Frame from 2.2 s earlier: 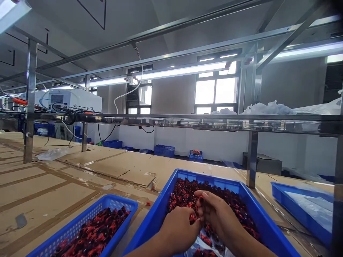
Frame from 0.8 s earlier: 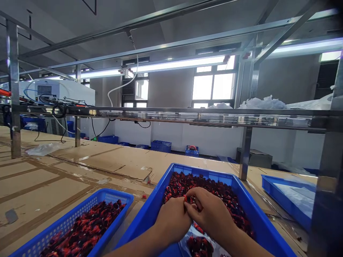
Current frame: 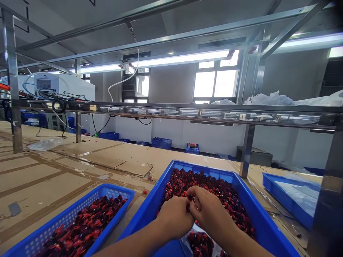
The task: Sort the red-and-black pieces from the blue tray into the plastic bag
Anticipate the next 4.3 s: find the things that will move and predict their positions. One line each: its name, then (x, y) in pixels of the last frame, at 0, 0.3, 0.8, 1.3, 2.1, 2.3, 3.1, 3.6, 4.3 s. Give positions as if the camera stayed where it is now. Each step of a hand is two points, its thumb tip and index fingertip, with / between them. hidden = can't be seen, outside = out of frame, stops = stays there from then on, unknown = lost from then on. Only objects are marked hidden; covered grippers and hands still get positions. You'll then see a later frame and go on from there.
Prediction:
handful of red-and-black pieces: (194, 201) (202, 195) (199, 193) (198, 201) (199, 200) (199, 201) (204, 194) (202, 195) (199, 196)
left hand: (191, 210)/(191, 218) (195, 204)/(193, 215) (188, 180)/(191, 202) (188, 181)/(192, 208) (193, 193)/(191, 203) (193, 187)/(190, 205) unknown
right hand: (195, 203)/(187, 197) (193, 195)/(194, 195) (190, 192)/(189, 192) (191, 204)/(186, 196) (193, 200)/(189, 192) (194, 200)/(189, 191) (194, 196)/(197, 199) (194, 209)/(197, 210) (194, 197)/(189, 190)

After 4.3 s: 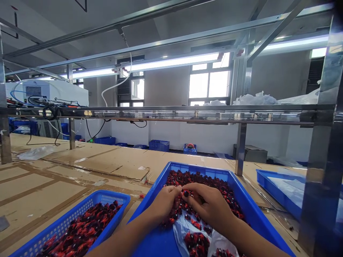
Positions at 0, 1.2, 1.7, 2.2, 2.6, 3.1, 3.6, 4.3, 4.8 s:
handful of red-and-black pieces: (193, 196) (195, 197) (191, 203) (189, 208) (177, 253) (183, 239) (180, 241) (196, 194) (194, 197)
handful of red-and-black pieces: (177, 204) (177, 207) hidden hidden hidden hidden hidden (182, 199) (177, 201)
left hand: (182, 186)/(180, 197) (186, 186)/(182, 203) (188, 188)/(186, 203) (188, 190)/(184, 204) (194, 204)/(191, 214) (197, 208)/(191, 217) (196, 209)/(191, 216) (188, 202)/(183, 202) (185, 191)/(181, 202)
right hand: (187, 197)/(182, 191) (186, 197)/(185, 194) (184, 204)/(181, 198) (183, 211)/(179, 206) (174, 255)/(169, 249) (175, 243)/(172, 237) (176, 242)/(170, 240) (186, 195)/(188, 192) (187, 197)/(184, 191)

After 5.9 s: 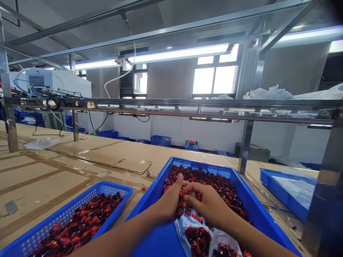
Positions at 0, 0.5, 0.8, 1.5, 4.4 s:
left hand: (182, 172)/(192, 190) (189, 176)/(187, 191) (181, 170)/(185, 189) (173, 170)/(187, 191) (173, 174)/(187, 200)
right hand: (186, 196)/(184, 198) (190, 189)/(186, 183) (188, 193)/(183, 185) (178, 213)/(172, 203) (170, 192)/(173, 199)

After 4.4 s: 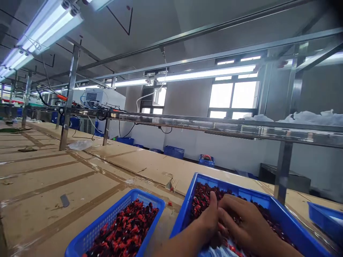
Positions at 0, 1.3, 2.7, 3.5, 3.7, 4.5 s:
handful of red-and-black pieces: hidden (242, 224) hidden (251, 212) (252, 213) hidden
left hand: (210, 192)/(230, 225) (224, 214)/(226, 210) (240, 234)/(242, 198) (235, 200)/(233, 213) (236, 201)/(233, 210) (221, 191)/(226, 201)
right hand: (219, 212)/(222, 221) (238, 229)/(232, 221) (243, 223)/(231, 214) (245, 210)/(237, 199) (245, 212)/(236, 199) (235, 220)/(237, 222)

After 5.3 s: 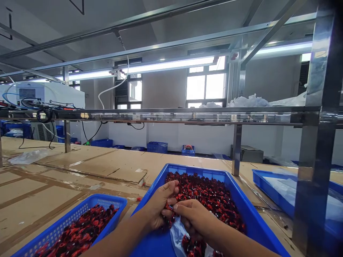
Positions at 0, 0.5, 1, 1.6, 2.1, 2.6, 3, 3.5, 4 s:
handful of red-and-black pieces: hidden (194, 203) (194, 193) (201, 194) (198, 198) (194, 203) (192, 206) (190, 201) (191, 201)
handful of red-and-black pieces: (169, 211) (176, 213) (176, 209) (178, 208) (169, 214) (168, 218) (174, 208) (174, 210) (176, 211)
left hand: (177, 182)/(177, 183) (187, 193)/(188, 191) (188, 196)/(189, 191) (188, 195)/(189, 189) (177, 179)/(181, 185) (175, 178)/(179, 185) (176, 178)/(179, 188) (184, 187)/(185, 191) (186, 192)/(188, 188)
right hand: (174, 206)/(179, 217) (187, 188)/(192, 205) (187, 189)/(182, 189) (190, 190)/(187, 186) (169, 211)/(174, 214) (169, 205)/(173, 212) (183, 186)/(191, 204) (185, 187)/(191, 207) (186, 190)/(188, 203)

